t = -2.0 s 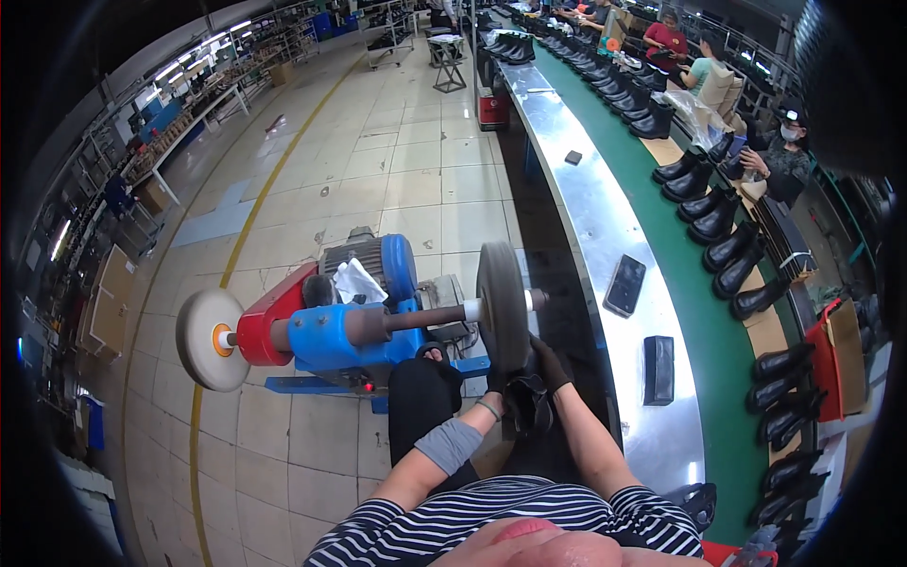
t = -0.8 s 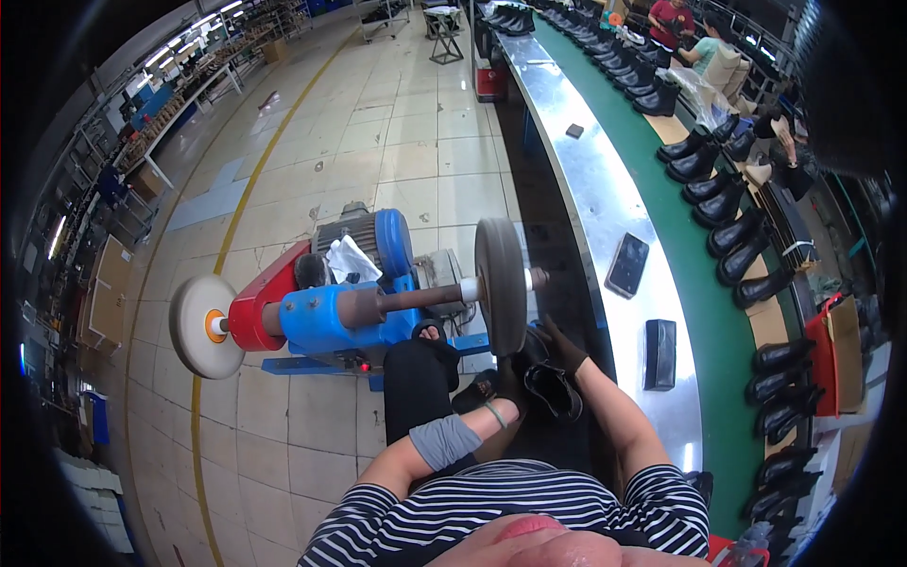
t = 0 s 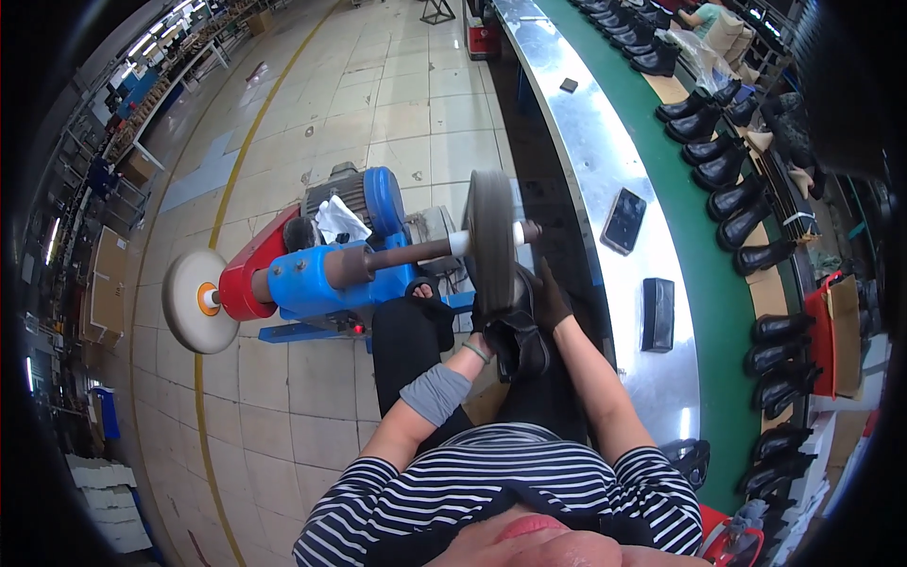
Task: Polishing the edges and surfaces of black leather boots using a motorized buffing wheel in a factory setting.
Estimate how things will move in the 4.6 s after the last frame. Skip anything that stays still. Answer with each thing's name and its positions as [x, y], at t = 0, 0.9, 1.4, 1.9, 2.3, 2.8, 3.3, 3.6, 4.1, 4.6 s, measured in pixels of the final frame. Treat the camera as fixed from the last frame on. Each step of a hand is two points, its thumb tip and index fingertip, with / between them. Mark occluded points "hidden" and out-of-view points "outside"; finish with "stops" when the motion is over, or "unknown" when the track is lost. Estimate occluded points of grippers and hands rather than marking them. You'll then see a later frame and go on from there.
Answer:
black leather ankle boot: [519, 332] [510, 354] [544, 322] [507, 357] [487, 340] [549, 350] [505, 362] [515, 326] [483, 334] [487, 344]
left hand: [495, 300]/[508, 294] [489, 309]/[508, 305] [477, 285]/[501, 279] [485, 303]/[511, 306] [488, 288]/[506, 286] [497, 344]/[505, 321] [503, 340]/[514, 343] [505, 307]/[518, 307] [466, 308]/[477, 309] [471, 314]/[485, 314]
right hand: [545, 260]/[508, 266] [540, 327]/[514, 310] [556, 328]/[534, 318] [526, 393]/[523, 326] [514, 367]/[490, 316] [605, 383]/[588, 330] [534, 330]/[528, 315] [535, 294]/[522, 291] [513, 268]/[497, 283] [520, 256]/[491, 269]

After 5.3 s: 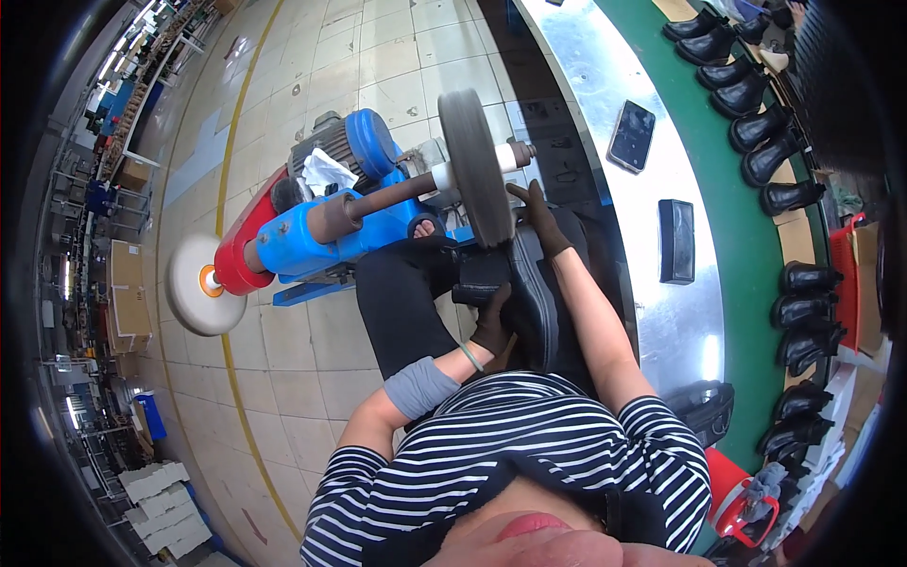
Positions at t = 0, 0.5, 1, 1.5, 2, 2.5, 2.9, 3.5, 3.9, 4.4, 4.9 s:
black leather ankle boot: [522, 295] [545, 287] [548, 249] [548, 261] [539, 260] [516, 258] [491, 260] [540, 274] [568, 269] [801, 249] [801, 249]
black leather ankle boot: [791, 197] [791, 197] [791, 197] [791, 197] [791, 197] [791, 197] [791, 197] [791, 197] [791, 197] [791, 197] [802, 214]
left hand: [498, 287]/[517, 283] [529, 266]/[545, 264] [516, 244]/[535, 240] [508, 232]/[529, 228] [515, 238]/[517, 220] [495, 231]/[497, 215] [468, 230]/[448, 205] [493, 229]/[515, 225] [512, 239]/[548, 230] [577, 280]/[587, 274] [534, 261]/[537, 264]
right hand: [533, 182]/[506, 190] [578, 212]/[574, 196] [542, 267]/[572, 217] [549, 302]/[557, 254] [560, 269]/[563, 235] [541, 263]/[536, 230] [527, 261]/[516, 242] [563, 299]/[576, 273] [585, 312]/[630, 281] [769, 267]/[763, 250] [778, 224]/[773, 222]

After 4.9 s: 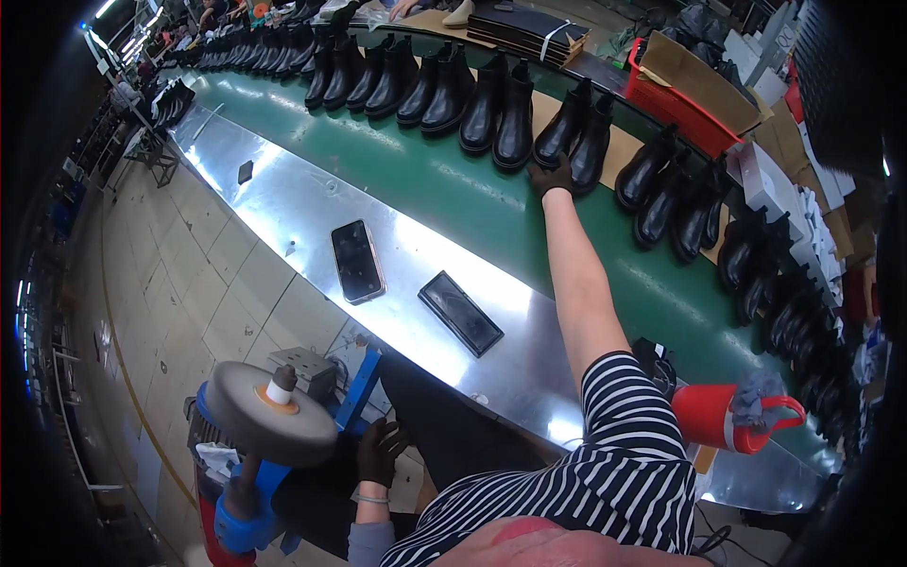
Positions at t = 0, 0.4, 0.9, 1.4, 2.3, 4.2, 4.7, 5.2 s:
black leather ankle boot: [561, 128] [571, 126] [490, 249] [375, 439] [372, 457] [346, 459] [339, 498] [328, 493]
left hand: [376, 428]/[385, 422] [368, 423]/[381, 418] [376, 433]/[378, 417] [358, 407]/[370, 397] [358, 430]/[383, 414] [314, 419]/[319, 404] [322, 432]/[334, 412] [314, 432]/[328, 410]
right hand: [556, 153]/[553, 154] [567, 139]/[561, 145] [461, 207]/[447, 194] [328, 397]/[323, 394] [330, 376]/[319, 395] [365, 458]/[356, 445] [394, 506]/[356, 459] [376, 479]/[319, 465]

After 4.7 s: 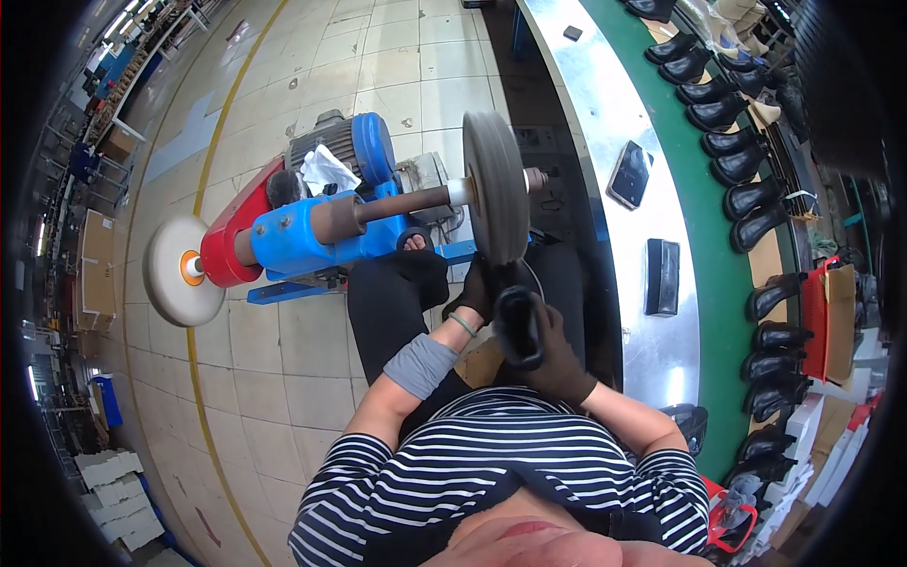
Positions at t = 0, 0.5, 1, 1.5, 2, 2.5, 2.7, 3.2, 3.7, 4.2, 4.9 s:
black leather ankle boot: [516, 312] [472, 295] [515, 317] [543, 294] [512, 280] [502, 284] [495, 284] [497, 280] [490, 287] [510, 306] [536, 296]
left hand: [483, 248]/[507, 245] [465, 241]/[492, 239] [466, 236]/[503, 235] [492, 271]/[513, 275] [516, 293]/[526, 277] [506, 295]/[512, 273] [491, 285]/[498, 268] [470, 262]/[485, 258] [472, 262]/[481, 263] [493, 282]/[502, 280] [521, 277]/[524, 273]
right hand: [513, 360]/[538, 297] [508, 326]/[477, 269] [512, 375]/[535, 309] [586, 301]/[581, 276] [534, 249]/[525, 235] [522, 250]/[507, 235] [530, 249]/[513, 235] [561, 220]/[523, 224] [536, 198]/[502, 211] [520, 199]/[492, 230] [588, 233]/[555, 225]

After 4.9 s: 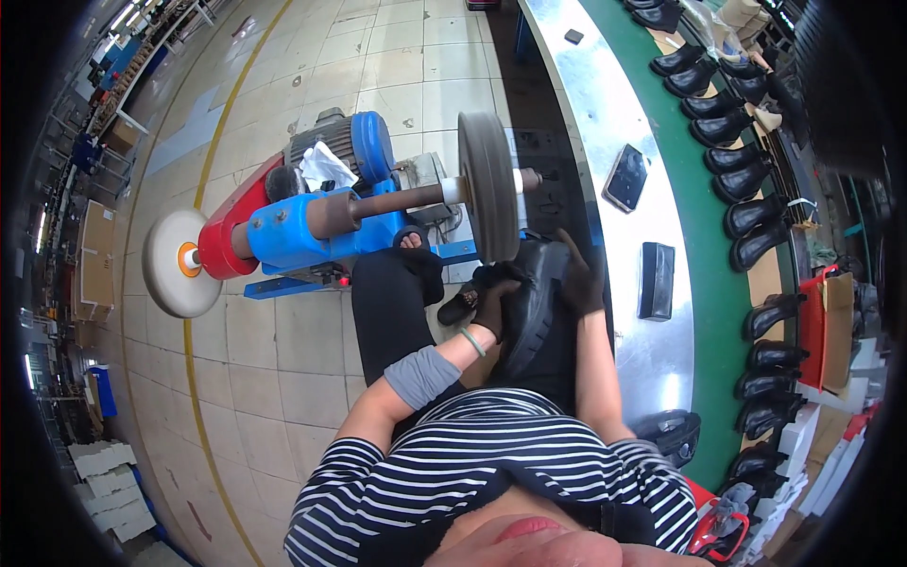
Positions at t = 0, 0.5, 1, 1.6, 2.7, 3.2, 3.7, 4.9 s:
black leather ankle boot: [527, 305] [527, 296] [512, 273] [513, 287] [489, 289] [543, 300] [771, 271] [777, 294]
black rectangular polishing wax block: [656, 281] [656, 281] [656, 281] [656, 281] [656, 281] [656, 281] [656, 281] [559, 271]
left hand: [513, 285]/[516, 281] [486, 280]/[480, 274] [493, 251]/[512, 245] [502, 265]/[507, 256] [451, 255]/[455, 245] [501, 262]/[519, 260] [596, 510]/[728, 311] [311, 476]/outside
right hand: [583, 243]/[549, 233] [513, 278]/[535, 240] [499, 281]/[524, 244] [542, 313]/[557, 280] [531, 310]/[534, 288] [553, 343]/[599, 312] [761, 312]/[760, 295] [545, 297]/[566, 274]

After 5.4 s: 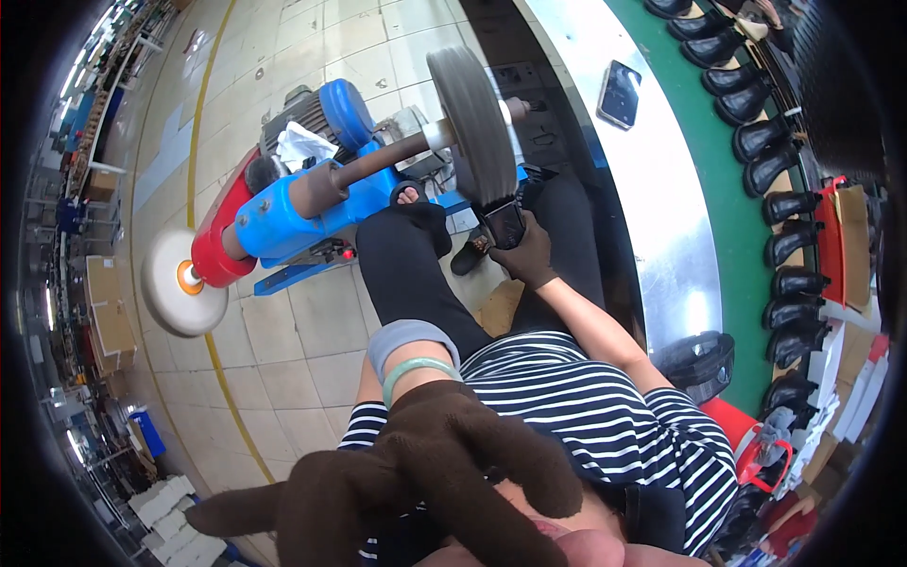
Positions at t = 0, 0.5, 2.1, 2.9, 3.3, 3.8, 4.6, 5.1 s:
black leather ankle boot: [769, 167] [769, 167] [770, 166] [532, 322] [506, 311] [531, 312] [505, 331] [562, 318]
black rectangular polishing wax block: [503, 224] [504, 223] [679, 254] stops
left hand: [307, 515]/[234, 553] [317, 439]/[221, 381] [534, 220]/[535, 214] [514, 247]/[527, 237] [475, 231]/[498, 226] [494, 231]/[517, 228] [468, 254]/[491, 251] [509, 237]/[525, 236]
right hand: [494, 248]/[513, 217] [493, 249]/[514, 218] [762, 186]/[761, 198] [538, 219]/[532, 209] [487, 195]/[473, 198] [575, 205]/[527, 206] [520, 218]/[481, 202] [546, 332]/[557, 296]

